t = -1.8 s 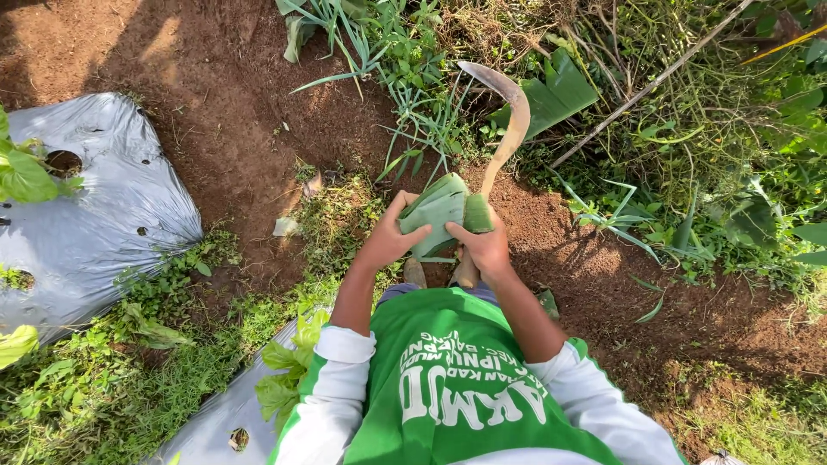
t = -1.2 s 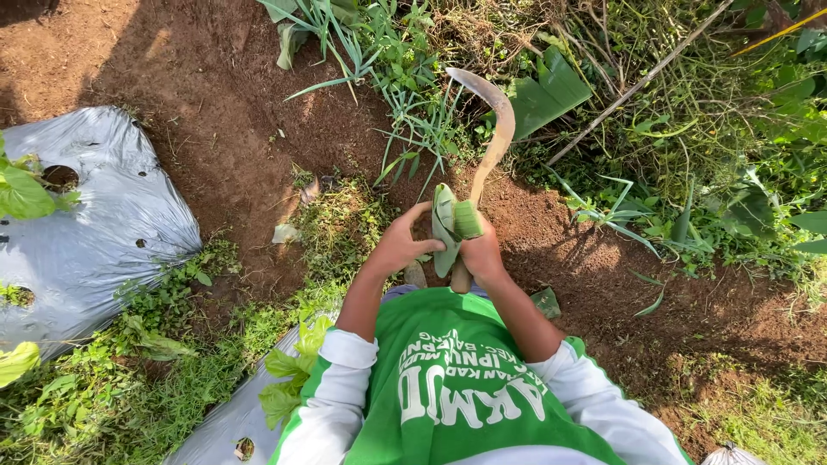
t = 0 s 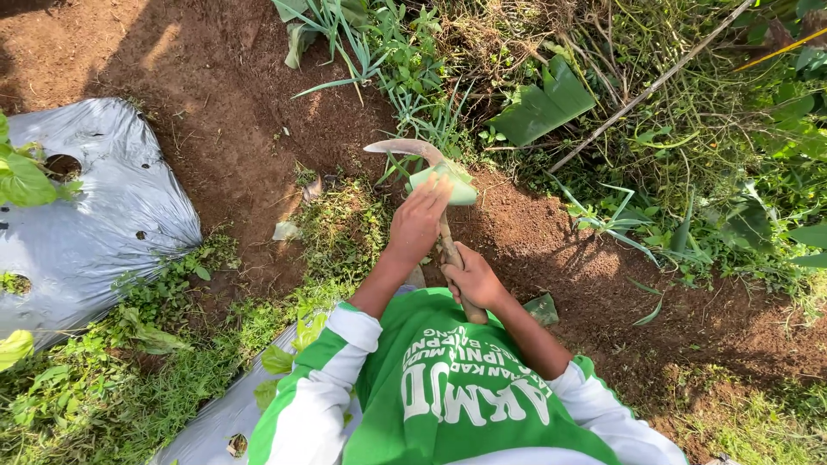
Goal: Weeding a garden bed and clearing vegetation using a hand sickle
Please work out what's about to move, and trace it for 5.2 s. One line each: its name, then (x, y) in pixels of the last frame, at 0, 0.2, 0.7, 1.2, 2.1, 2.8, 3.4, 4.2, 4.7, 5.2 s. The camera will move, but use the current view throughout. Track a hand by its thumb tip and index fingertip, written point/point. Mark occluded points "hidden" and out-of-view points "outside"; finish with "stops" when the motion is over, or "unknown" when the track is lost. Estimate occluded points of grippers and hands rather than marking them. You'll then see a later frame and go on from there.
hand sickle with wooden handle: (443, 220) (441, 220) (436, 214) (446, 221) (437, 217) (430, 217) (431, 218) (445, 216) (447, 224) (465, 219)
folded banana leaf piece: (447, 185) (446, 182) (431, 160) (451, 182) (438, 176) (394, 168) (385, 169) (406, 199) (352, 171) (348, 184)
left hand: (439, 203)/(453, 192) (437, 200)/(450, 192) (422, 186)/(436, 171) (441, 203)/(454, 189) (435, 194)/(446, 180) (397, 182)/(412, 170) (385, 185)/(399, 168) (394, 210)/(414, 203) (334, 182)/(350, 172) (338, 191)/(338, 174)
right hand: (444, 268)/(443, 267) (446, 269)/(441, 267) (447, 270)/(440, 265) (449, 266)/(452, 246) (448, 269)/(450, 247) (445, 274)/(445, 252) (446, 276)/(442, 270) (475, 255)/(487, 252) (493, 268)/(500, 262) (491, 272)/(498, 268)

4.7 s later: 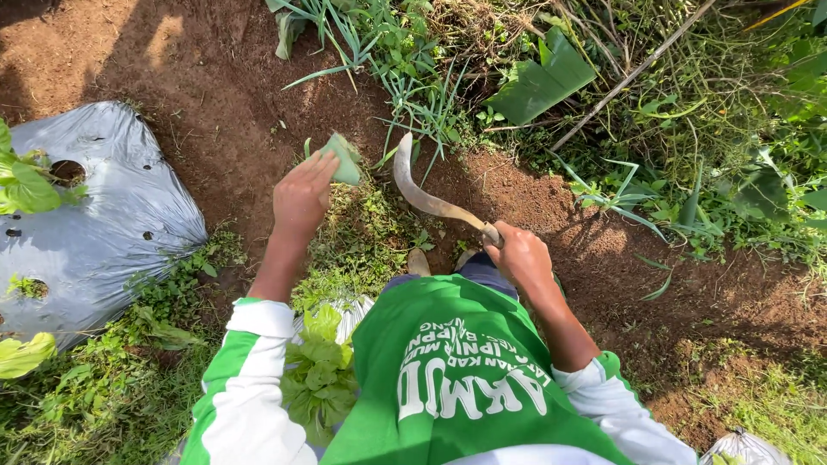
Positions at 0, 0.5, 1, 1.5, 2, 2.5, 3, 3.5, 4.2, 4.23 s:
hand sickle with wooden handle: (442, 209) (459, 203) (473, 204) (442, 212) (446, 212) (437, 215) (448, 214) (458, 221) (444, 220) (446, 219)
folded banana leaf piece: (341, 160) (338, 174) (380, 164) (397, 173) (392, 175) (389, 176) (398, 179) (377, 173) stops
left hand: (324, 173)/(339, 162) (331, 182)/(330, 164) (366, 170)/(362, 160) (377, 172)/(379, 165) (377, 175)/(379, 171) (375, 176)/(376, 176) (380, 173)/(389, 170) (357, 167)/(368, 164) stops
right hand: (490, 251)/(497, 245) (487, 255)/(495, 251) (475, 246)/(484, 262) (472, 261)/(487, 265) (472, 267)/(485, 269) (471, 268)/(483, 269) (477, 270)/(490, 271) (484, 273)/(497, 277) stops

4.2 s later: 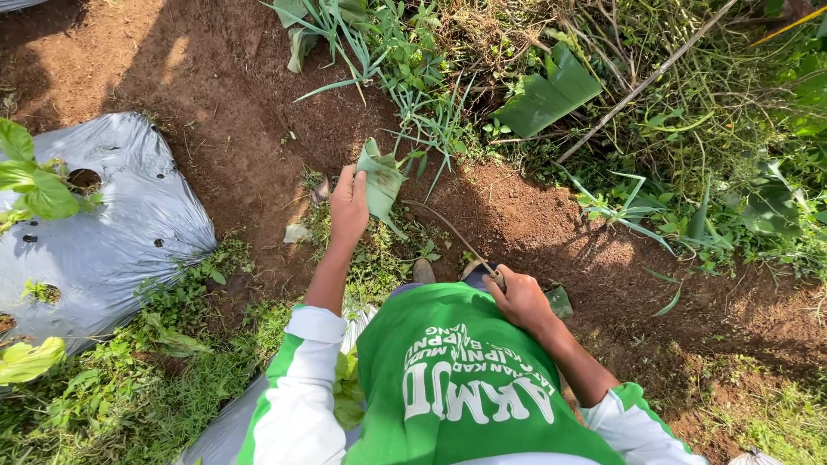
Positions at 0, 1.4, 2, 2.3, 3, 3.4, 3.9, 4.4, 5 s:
hand sickle with wooden handle: (450, 227) (443, 226) (440, 232) (443, 237) (579, 353) (534, 405) (519, 441) outside outside
folded banana leaf piece: (380, 178) (390, 186) (392, 184) (391, 185) (326, 211) stops
left hand: (359, 172)/(372, 170) (375, 179)/(387, 177) (378, 178)/(385, 174) (376, 182)/(383, 178) (333, 292)/(324, 296) (422, 258)/(406, 272) (518, 279)/(500, 269) (581, 344)/(574, 344) (615, 357)/(607, 355)
right hand: (486, 282)/(500, 287) (472, 272)/(486, 273) (471, 278)/(485, 282) (484, 286)/(498, 288) (556, 356)/(550, 372) (517, 414)/(520, 420) (500, 427)/(485, 434) outside/(500, 464) outside

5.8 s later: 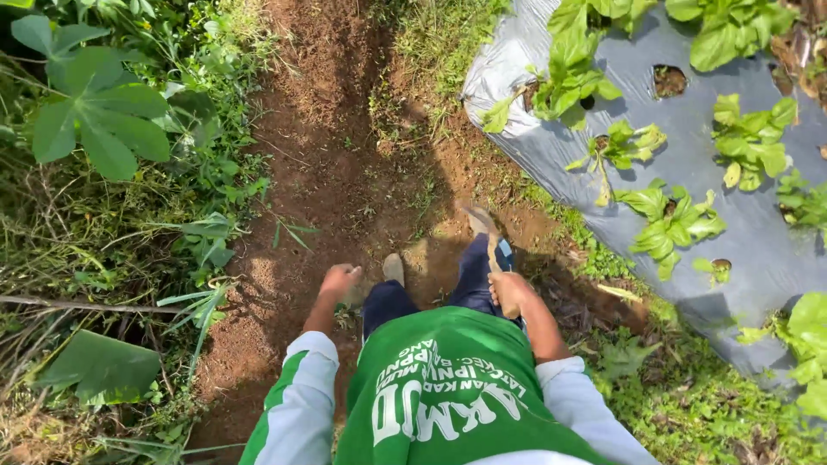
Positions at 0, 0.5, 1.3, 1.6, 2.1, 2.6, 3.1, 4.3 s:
hand sickle with wooden handle: (492, 252) (542, 198) (488, 242) (470, 236) (447, 227) (422, 155) (438, 164) (445, 218)
left hand: (362, 268)/(358, 276) (477, 289)/(479, 312) (620, 298)/(621, 300) (637, 289)/(639, 305) (460, 250)/(460, 253) (372, 239)/(375, 241) (384, 226)/(381, 228) (385, 232)/(383, 234)
right hand: (486, 278)/(488, 284) (541, 212)/(550, 216) (503, 244)/(509, 245) (485, 243)/(496, 240) (469, 210)/(475, 204) (431, 148)/(444, 138) (443, 156)/(458, 144) (449, 204)/(458, 196)

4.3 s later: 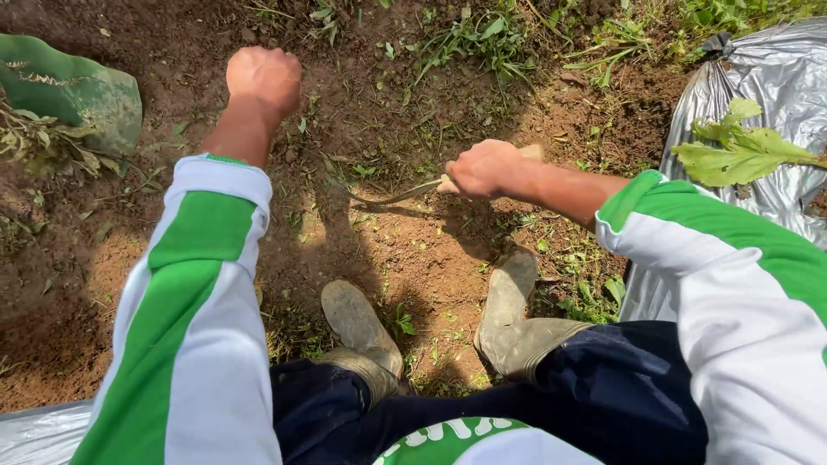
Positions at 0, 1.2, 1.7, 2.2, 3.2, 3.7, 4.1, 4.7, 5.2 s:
hand sickle with wooden handle: (411, 192) (490, 11) (362, 111) (328, 95) (448, 39) (419, 53) (564, 65) (521, 106) (498, 123)
left hand: (286, 82)/(280, 86) (334, 89)/(329, 95) (285, 83)/(286, 94) (266, 83)/(266, 92) (274, 74)/(266, 84) (281, 76)/(274, 83) (274, 69)/(269, 77) (324, 79)/(312, 87) (330, 77)/(318, 81)
right hand: (446, 178)/(475, 185) (474, 79)/(482, 79) (349, 172)/(357, 166) (332, 148)/(343, 137) (393, 83)/(408, 83) (377, 105)/(394, 101) (505, 70)/(530, 83) (460, 146)/(471, 146) (444, 147)/(458, 150)

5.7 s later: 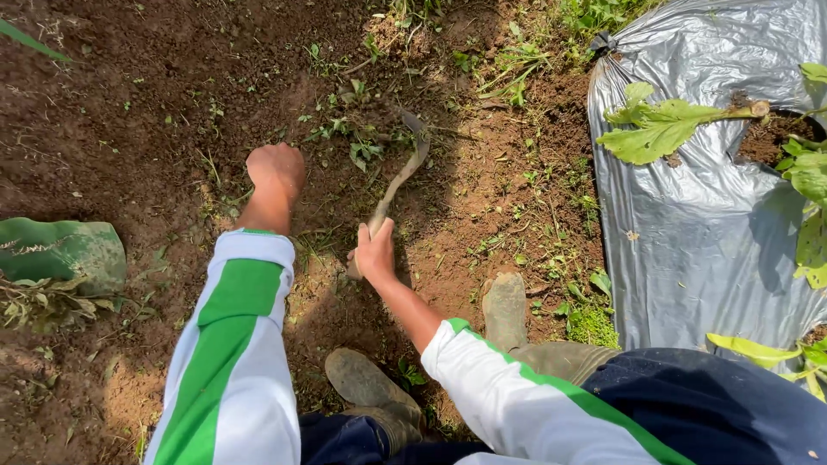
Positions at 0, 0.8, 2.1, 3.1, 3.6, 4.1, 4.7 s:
hand sickle with wooden handle: (398, 183) (466, 158) (440, 160) (378, 218) (372, 105) (390, 80) (370, 77)
clump of green weeds: (354, 136) (354, 136) (354, 136) (351, 147) (315, 109) (308, 143) (308, 143)
left hand: (288, 174)/(281, 177) (286, 173)/(276, 181) (283, 171)/(276, 179) (292, 163)/(285, 175) (326, 146)/(327, 155) (348, 113)/(327, 60) (293, 139)/(275, 89)
right hand: (364, 225)/(374, 219) (407, 183)/(431, 185) (397, 200)/(404, 198) (340, 268)/(365, 256) (433, 137)/(443, 124) (452, 130)/(453, 116) (424, 121)/(420, 114)

